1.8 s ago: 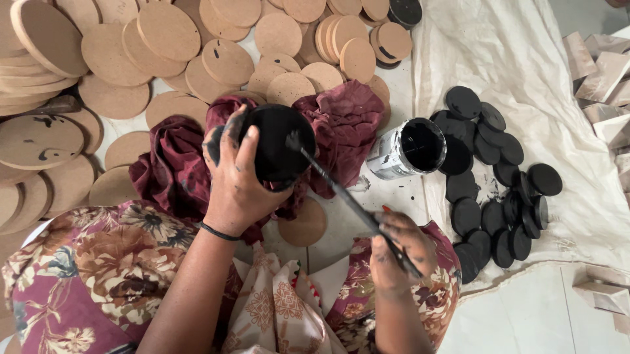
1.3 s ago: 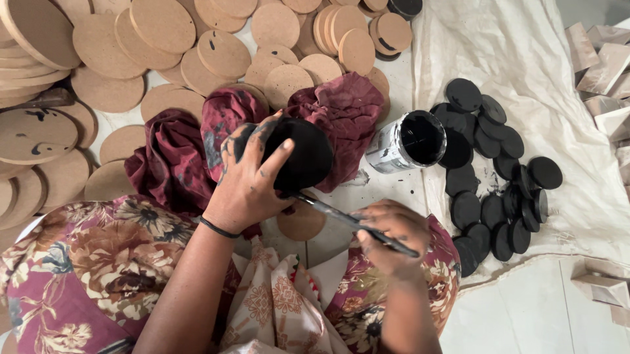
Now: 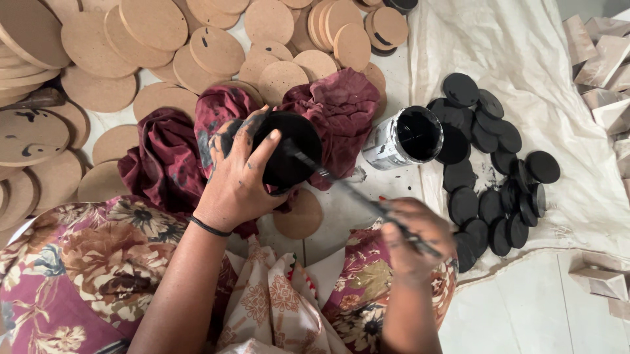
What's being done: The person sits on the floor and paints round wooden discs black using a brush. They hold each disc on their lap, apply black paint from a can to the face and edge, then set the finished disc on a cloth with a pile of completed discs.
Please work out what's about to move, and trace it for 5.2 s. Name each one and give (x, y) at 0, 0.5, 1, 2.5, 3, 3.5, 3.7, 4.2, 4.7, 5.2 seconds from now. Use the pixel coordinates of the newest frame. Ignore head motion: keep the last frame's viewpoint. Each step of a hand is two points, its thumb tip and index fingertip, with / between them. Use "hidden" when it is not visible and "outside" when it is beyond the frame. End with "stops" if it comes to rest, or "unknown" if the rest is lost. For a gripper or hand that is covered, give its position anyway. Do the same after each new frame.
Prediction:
black painted wooden disc: (283, 148) (282, 145) (285, 145) (265, 132) (253, 126) (250, 124) (265, 135) (254, 126) (248, 117) (239, 123)
long black paintbrush: (362, 201) (364, 209) (354, 183) (353, 223) (358, 221) (366, 205) (364, 182) (354, 208) (340, 212) (330, 214)
left hand: (289, 192)/(280, 131) (288, 190)/(267, 124) (292, 189)/(272, 126) (280, 168)/(235, 110) (276, 163)/(202, 99) (275, 163)/(197, 94) (279, 178)/(222, 98) (274, 168)/(196, 93) (275, 163)/(192, 90) (259, 153)/(203, 96)
right hand: (385, 224)/(391, 218) (373, 225)/(380, 219) (364, 217)/(371, 213) (370, 235)/(378, 233) (383, 242)/(389, 238) (393, 238)/(399, 230) (391, 229)/(400, 214) (383, 243)/(389, 230) (372, 244)/(377, 233) (353, 241)/(365, 237)

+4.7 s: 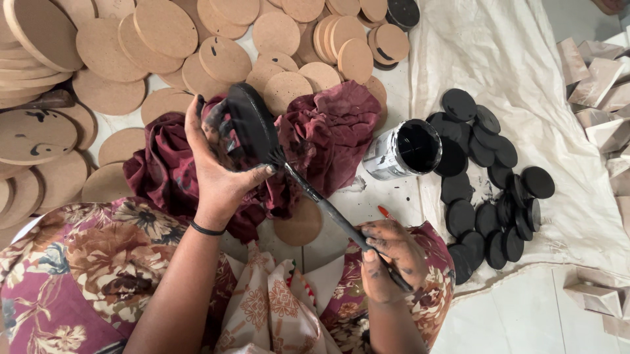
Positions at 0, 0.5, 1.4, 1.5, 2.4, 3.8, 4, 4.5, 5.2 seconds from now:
black painted wooden disc: (252, 124) (243, 129) (241, 152) (243, 160) (242, 165) (239, 158) (227, 155) (253, 165) (217, 121)
long black paintbrush: (340, 220) (330, 221) (297, 242) (300, 244) (332, 217) (304, 229) (300, 239) (323, 217) (447, 171)
left hand: (277, 170)/(198, 97) (261, 160)/(209, 102) (181, 166)/(221, 134) (185, 174)/(229, 133) (185, 181)/(241, 129) (180, 179)/(222, 131) (169, 180)/(213, 128) (197, 189)/(239, 134) (171, 144)/(201, 110)
right hand: (370, 253)/(375, 242) (352, 249)/(364, 245) (335, 295)/(340, 275) (334, 289)/(341, 269) (344, 266)/(353, 249) (329, 282)/(338, 266) (331, 281)/(340, 268) (333, 262)/(346, 251) (451, 175)/(455, 178)

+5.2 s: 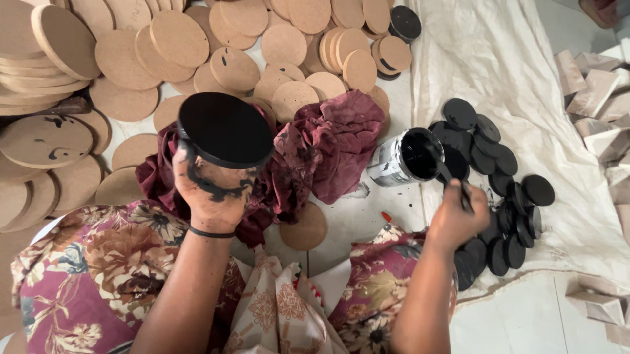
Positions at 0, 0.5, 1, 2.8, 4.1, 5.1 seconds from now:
black painted wooden disc: (225, 129) (292, 179) (315, 220) (481, 192) stops
long black paintbrush: (449, 179) (410, 166) (410, 166) (410, 166) (427, 166) (407, 156)
unpainted wooden disc: (302, 226) (302, 226) (302, 226) (302, 226) (302, 226) (292, 216)
left hand: (181, 150)/(211, 118) (266, 205)/(281, 119) (284, 246)/(310, 156) unknown
right hand: (453, 183)/(457, 187) (353, 212)/(406, 158) (294, 251)/(345, 200) (478, 207)/(510, 201) (427, 164)/(434, 168) (387, 149)/(392, 151)

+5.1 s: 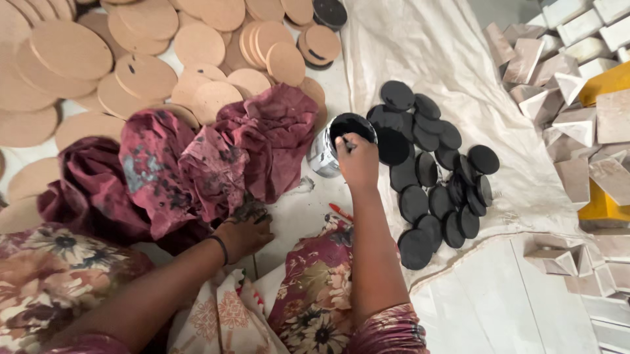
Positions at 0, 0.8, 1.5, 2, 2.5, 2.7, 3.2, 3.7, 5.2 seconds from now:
long black paintbrush: (346, 144) (336, 136) (365, 118) (368, 128) (353, 143) (368, 153) (345, 156) (346, 153) (358, 152)
unpainted wooden disc: (250, 222) (84, 138) (10, 143) (64, 150) (85, 156) (76, 165) (86, 168) (91, 167) (67, 165)
left hand: (247, 246)/(275, 238) (25, 148)/(74, 103) outside (10, 165)/(50, 115) (28, 172)/(75, 136) (18, 186)/(67, 149) (32, 191)/(72, 154) (34, 181)/(71, 145) (6, 185)/(51, 146)
right hand: (336, 140)/(342, 141) (318, 141)/(317, 133) (363, 114)/(367, 114) (365, 123)/(368, 135) (341, 141)/(344, 140) (354, 152)/(356, 151) (340, 155)/(344, 152) (336, 153)/(340, 152) (359, 150)/(362, 152)

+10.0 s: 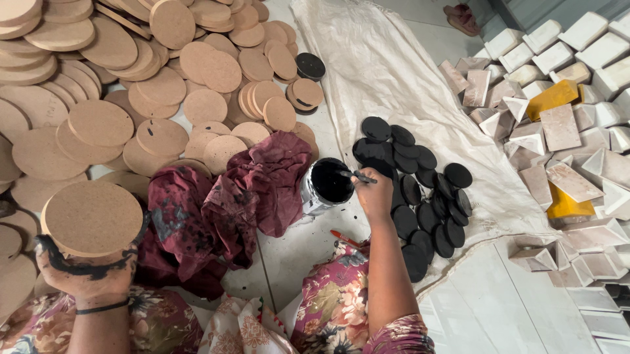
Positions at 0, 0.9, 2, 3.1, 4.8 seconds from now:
long black paintbrush: (356, 175) (357, 172) (360, 171) (375, 179) hidden
unpainted wooden disc: (93, 218) (93, 218) (94, 216) (157, 198) (251, 189)
left hand: (40, 247)/(71, 200) (40, 245)/(74, 202) (38, 243)/(73, 200) (99, 204)/(146, 181) (213, 186)/(239, 170)
right hand: (353, 177)/(358, 177) (352, 170)/(359, 172) (356, 169)/(362, 173) (406, 187)/(403, 186) (310, 193)/(303, 186)

